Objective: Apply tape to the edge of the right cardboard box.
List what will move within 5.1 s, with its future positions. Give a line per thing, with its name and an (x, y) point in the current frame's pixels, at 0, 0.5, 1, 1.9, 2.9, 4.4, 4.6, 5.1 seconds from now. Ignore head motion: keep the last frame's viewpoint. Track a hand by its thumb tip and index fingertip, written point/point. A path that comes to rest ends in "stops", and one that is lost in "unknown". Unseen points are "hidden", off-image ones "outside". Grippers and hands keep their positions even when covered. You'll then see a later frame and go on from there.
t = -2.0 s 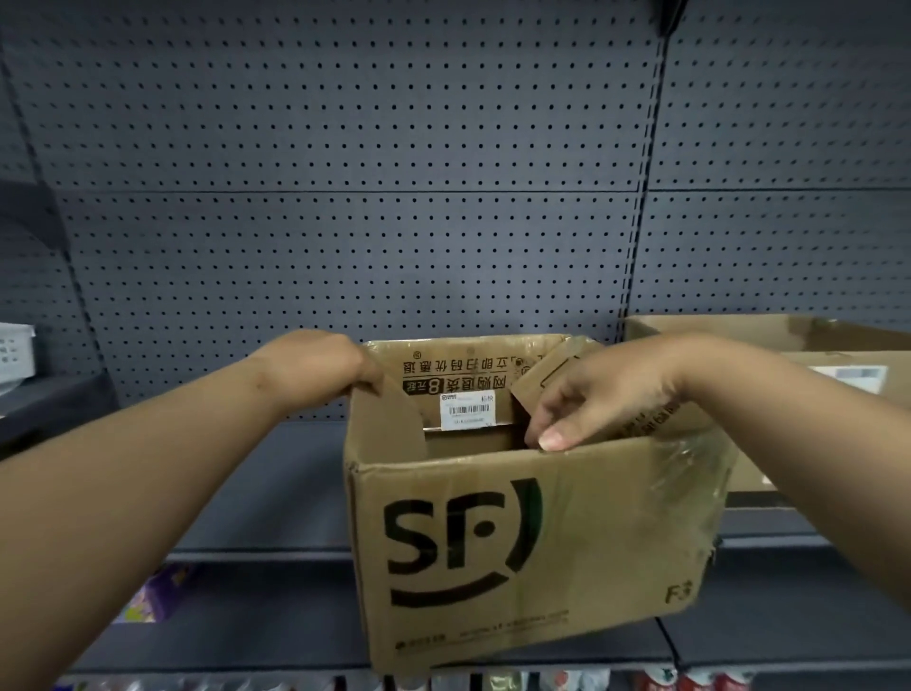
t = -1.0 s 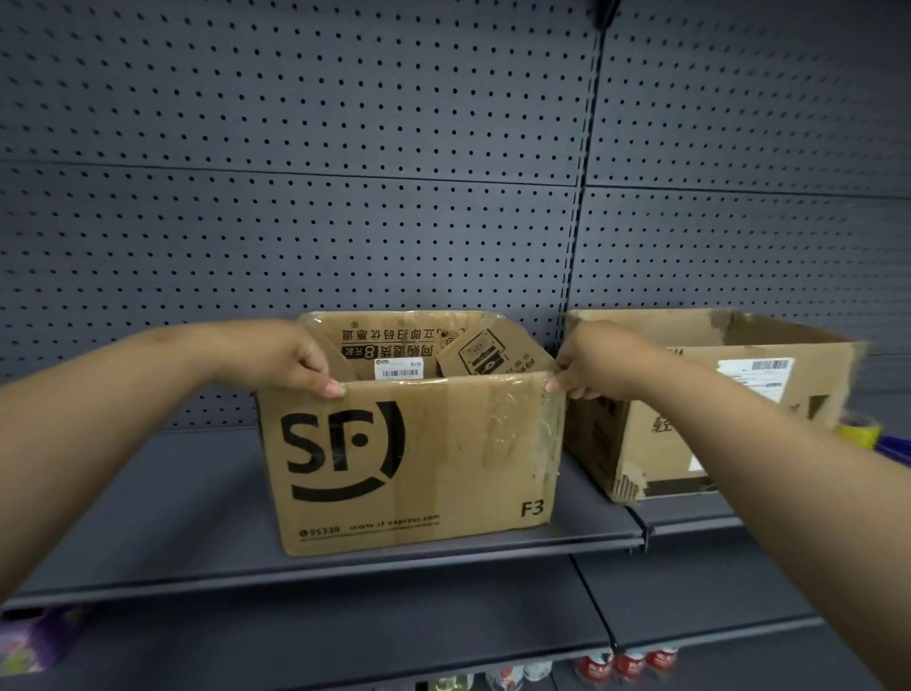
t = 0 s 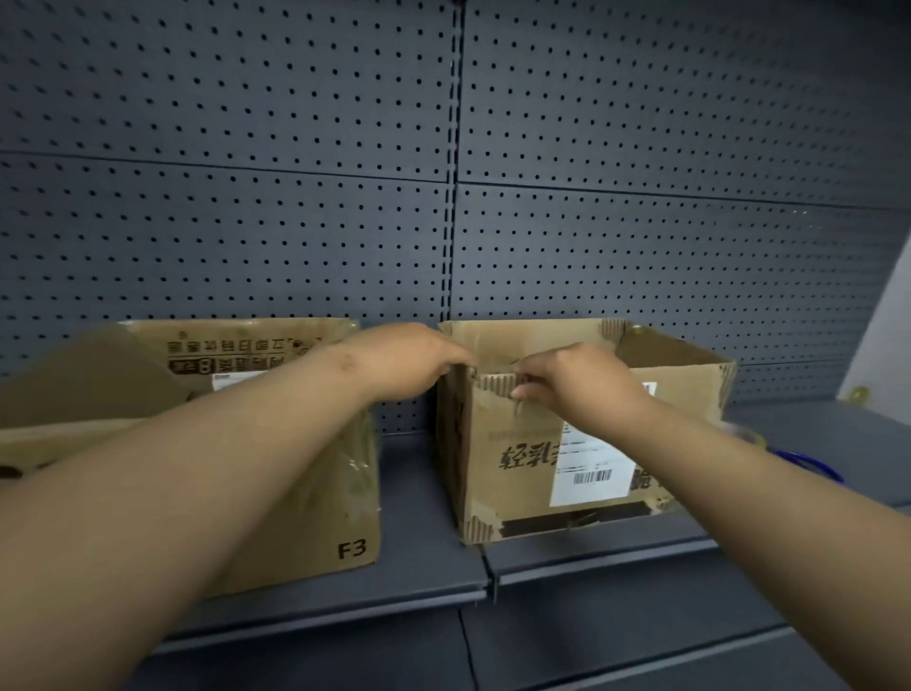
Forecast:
cardboard box with Chinese print and shipping label: (584, 435) (627, 427) (640, 424) (665, 419) (630, 417) (678, 422) stops
yellow roll of packing tape: (743, 435) (743, 435) (743, 435) (743, 435) (727, 449) (858, 337) (870, 344) (906, 391)
left hand: (442, 351)/(486, 350) (588, 341)/(590, 340) (711, 373)/(703, 370) (726, 362)/(724, 374) (728, 358)/(716, 369) (811, 268)/(804, 284) (813, 258)/(814, 277) (785, 238)/(788, 259)
right hand: (509, 383)/(511, 378) (668, 311)/(656, 306) (708, 354)/(733, 364) (716, 383)/(721, 396) (739, 450)/(721, 428) (871, 319)/(865, 331) (872, 374)/(842, 361) (906, 334)/(909, 371)

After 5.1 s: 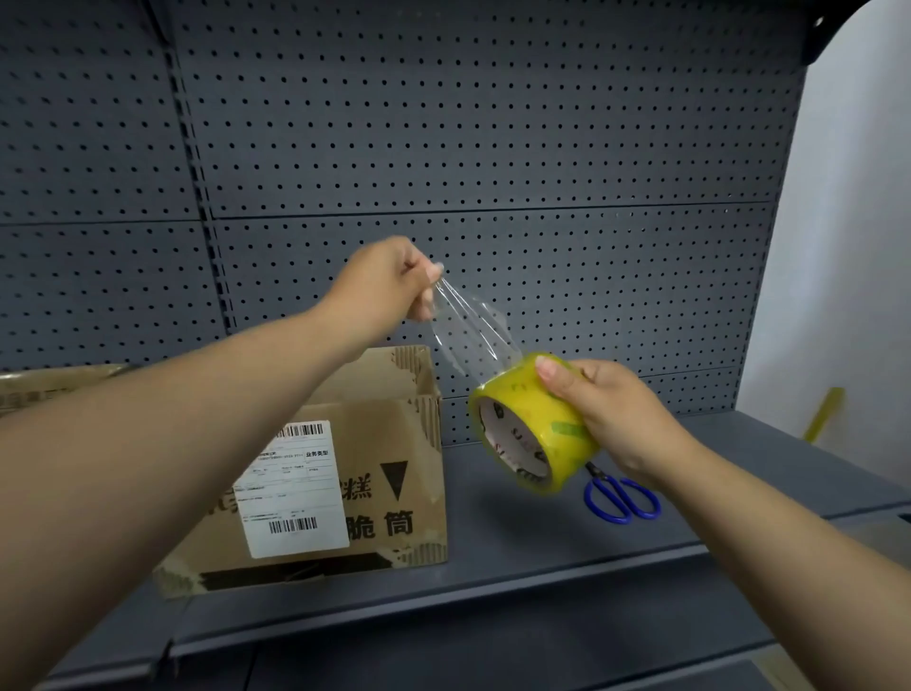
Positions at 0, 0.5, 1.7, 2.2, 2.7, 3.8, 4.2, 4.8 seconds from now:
cardboard box with Chinese print and shipping label: (306, 477) (306, 477) (304, 468) (302, 468) (294, 469) (293, 469) (289, 469) (285, 465)
yellow roll of packing tape: (534, 425) (516, 493) (489, 506) (502, 560) (479, 544) (477, 547) (476, 546) (468, 544)
left hand: (435, 256)/(434, 279) (420, 366)/(410, 384) (449, 405)/(471, 395) (449, 405)/(456, 404) (448, 399)/(448, 410) (444, 456)/(457, 376) (428, 468)/(426, 458) (447, 470)/(453, 452)
right hand: (532, 357)/(550, 399) (494, 416)/(529, 461) (485, 452)/(472, 472) (483, 488)/(469, 467) (441, 469)/(471, 493) (440, 472)/(466, 501) (439, 472)/(474, 504) (427, 547)/(448, 449)

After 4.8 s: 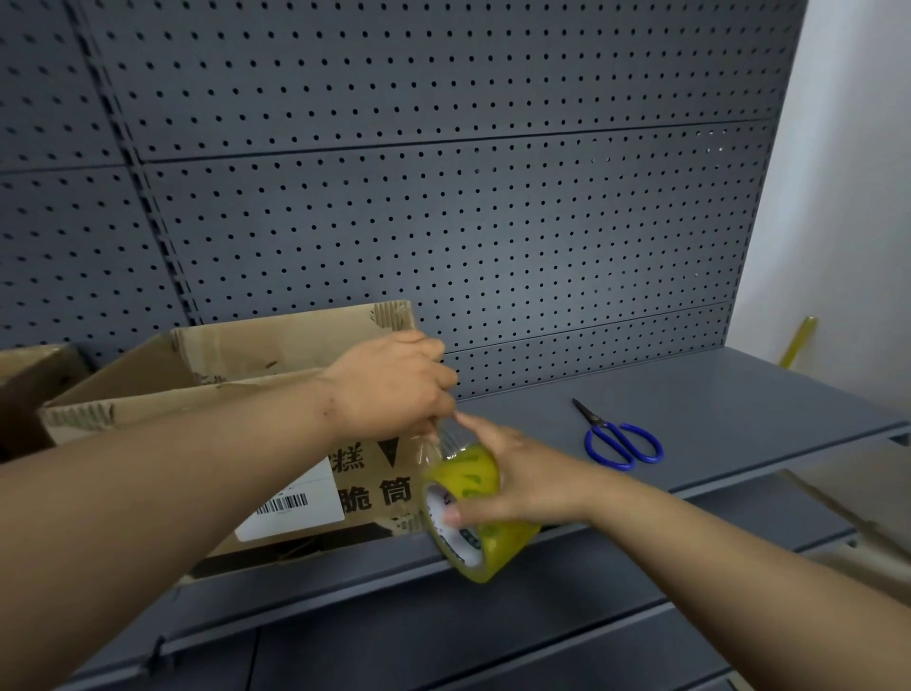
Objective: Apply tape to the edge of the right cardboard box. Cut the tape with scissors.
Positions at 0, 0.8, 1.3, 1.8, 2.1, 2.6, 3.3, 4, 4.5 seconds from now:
yellow roll of packing tape: (478, 513) (482, 517) (490, 519) (494, 519) (495, 520) (494, 520) (498, 519) stops
blue-handled scissors: (613, 436) (613, 436) (613, 436) (573, 428) (567, 420) (535, 421) (541, 416) (540, 414) (530, 424)
left hand: (446, 433)/(450, 414) (454, 409)/(459, 363) (441, 453)/(466, 483) (455, 458)/(471, 464) (471, 467)/(476, 465) (469, 469)/(481, 469) (481, 472)/(482, 466) (484, 470)/(488, 465) (485, 469)/(492, 470)
right hand: (432, 519)/(445, 411) (448, 498)/(459, 433) (530, 410)/(537, 402) (582, 442)/(592, 445) (558, 446)/(559, 440) (524, 445)/(539, 439) (541, 443)/(554, 433) (528, 445)/(547, 432) (513, 454)/(538, 438)

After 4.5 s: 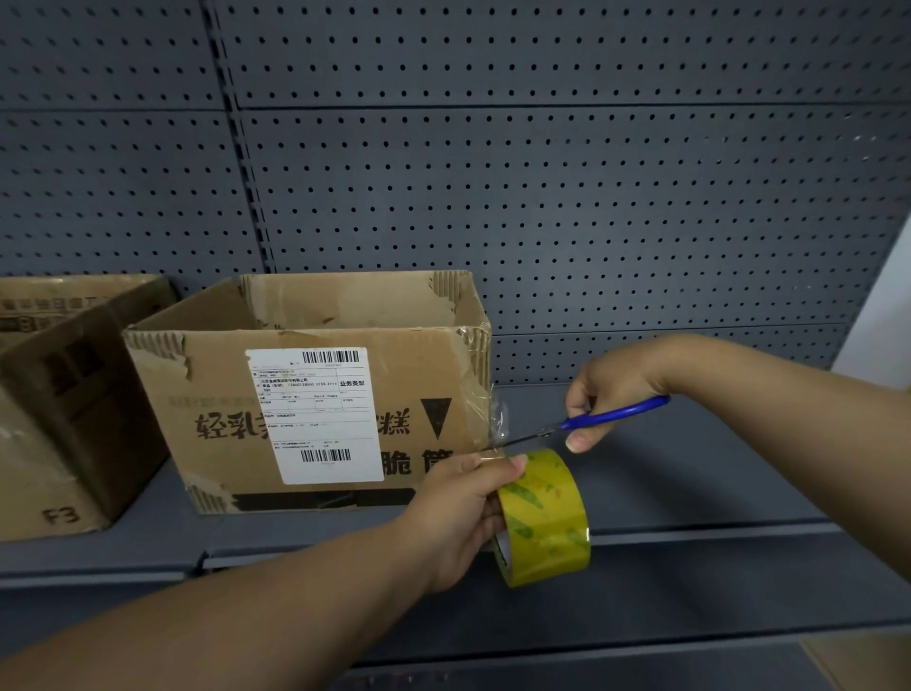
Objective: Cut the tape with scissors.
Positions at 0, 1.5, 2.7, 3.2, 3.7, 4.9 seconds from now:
yellow roll of packing tape: (541, 517) (648, 437) (665, 449) (637, 442) (646, 444) (669, 409)
blue-handled scissors: (587, 422) (679, 458) stops
left hand: (528, 460)/(535, 462) (622, 424)/(595, 368) (647, 452)/(592, 354) (612, 437)/(568, 351) (623, 434)/(568, 342) (637, 385)/(563, 310)
right hand: (561, 450)/(591, 438) (606, 404)/(593, 380) (609, 377)/(616, 384) (620, 391)/(603, 371) (632, 380)/(618, 377) (653, 357)/(662, 379)

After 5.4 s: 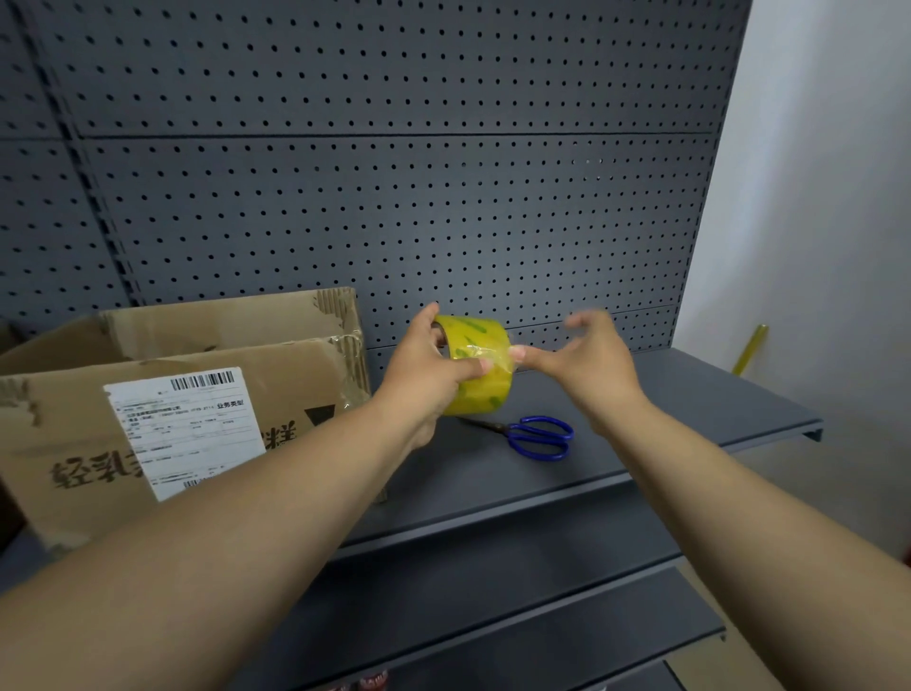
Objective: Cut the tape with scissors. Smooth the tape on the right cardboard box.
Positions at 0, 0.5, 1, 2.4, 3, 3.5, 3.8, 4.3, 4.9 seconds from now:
cardboard box with Chinese print and shipping label: (188, 430) (188, 430) (188, 430) (197, 420) (195, 421) (196, 419) (201, 422) (204, 421) (184, 433)
yellow roll of packing tape: (474, 366) (480, 378) (479, 440) (494, 422) stops
left hand: (491, 367)/(431, 305) (465, 339)/(455, 305) (372, 269)/(375, 245) (347, 325)/(354, 357) (338, 295)/(357, 330) (348, 312)/(338, 358) (350, 316)/(339, 354) (357, 320)/(351, 346) (361, 344)/(336, 363)
right hand: (515, 346)/(553, 333) (486, 390)/(483, 380) (477, 442)/(473, 430) (329, 384)/(369, 391) (335, 319)/(358, 338) (336, 383)/(378, 399) (342, 423)/(381, 426) (345, 439)/(380, 447) (423, 325)/(457, 349)

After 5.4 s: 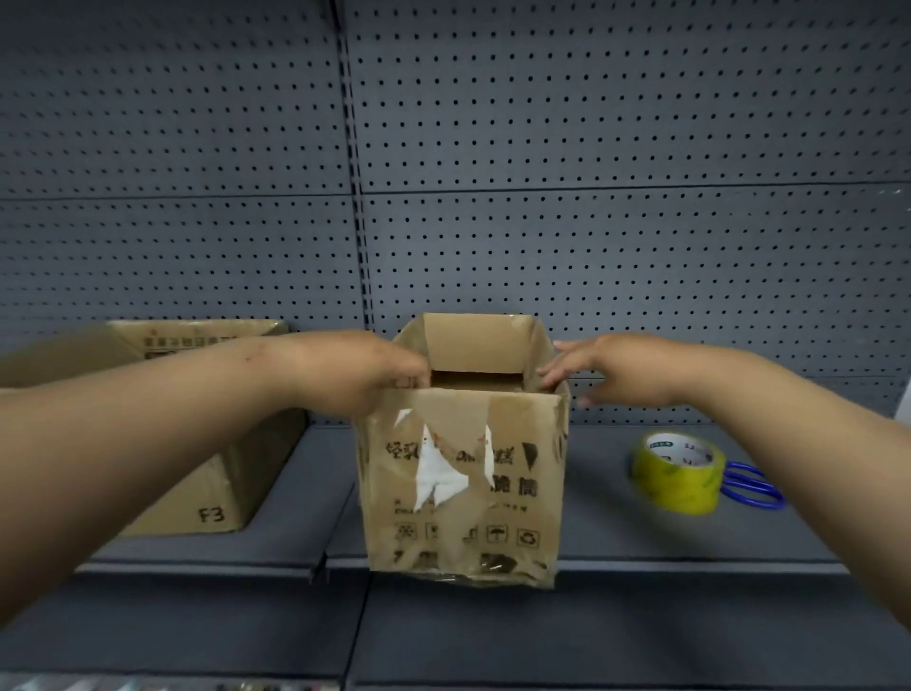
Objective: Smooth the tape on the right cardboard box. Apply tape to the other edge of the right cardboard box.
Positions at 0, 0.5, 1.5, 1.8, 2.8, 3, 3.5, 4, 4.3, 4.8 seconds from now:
cardboard box with Chinese print and shipping label: (464, 456) (433, 452) (467, 427) (467, 423) (476, 424) (479, 426) (459, 426) stops
yellow roll of packing tape: (679, 472) (679, 472) (679, 472) (679, 472) (679, 472) (679, 472) (679, 472) (667, 434) (623, 297) (465, 275)
left hand: (396, 408)/(425, 409) (385, 429)/(425, 394) (339, 324)/(350, 333) (347, 354)/(362, 350) (348, 430)/(359, 346) (352, 435)/(354, 343) (400, 307)/(397, 291) (522, 322)/(518, 309) (607, 259)/(589, 224) (445, 212)/(431, 207)
right hand: (576, 403)/(529, 383) (439, 419)/(432, 388) (357, 367)/(364, 355) (357, 363)/(361, 355) (363, 358)/(363, 356) (361, 358)/(361, 355) (652, 389)/(638, 371) (684, 434)/(678, 423) (641, 317)/(640, 301) (473, 281)/(477, 272)

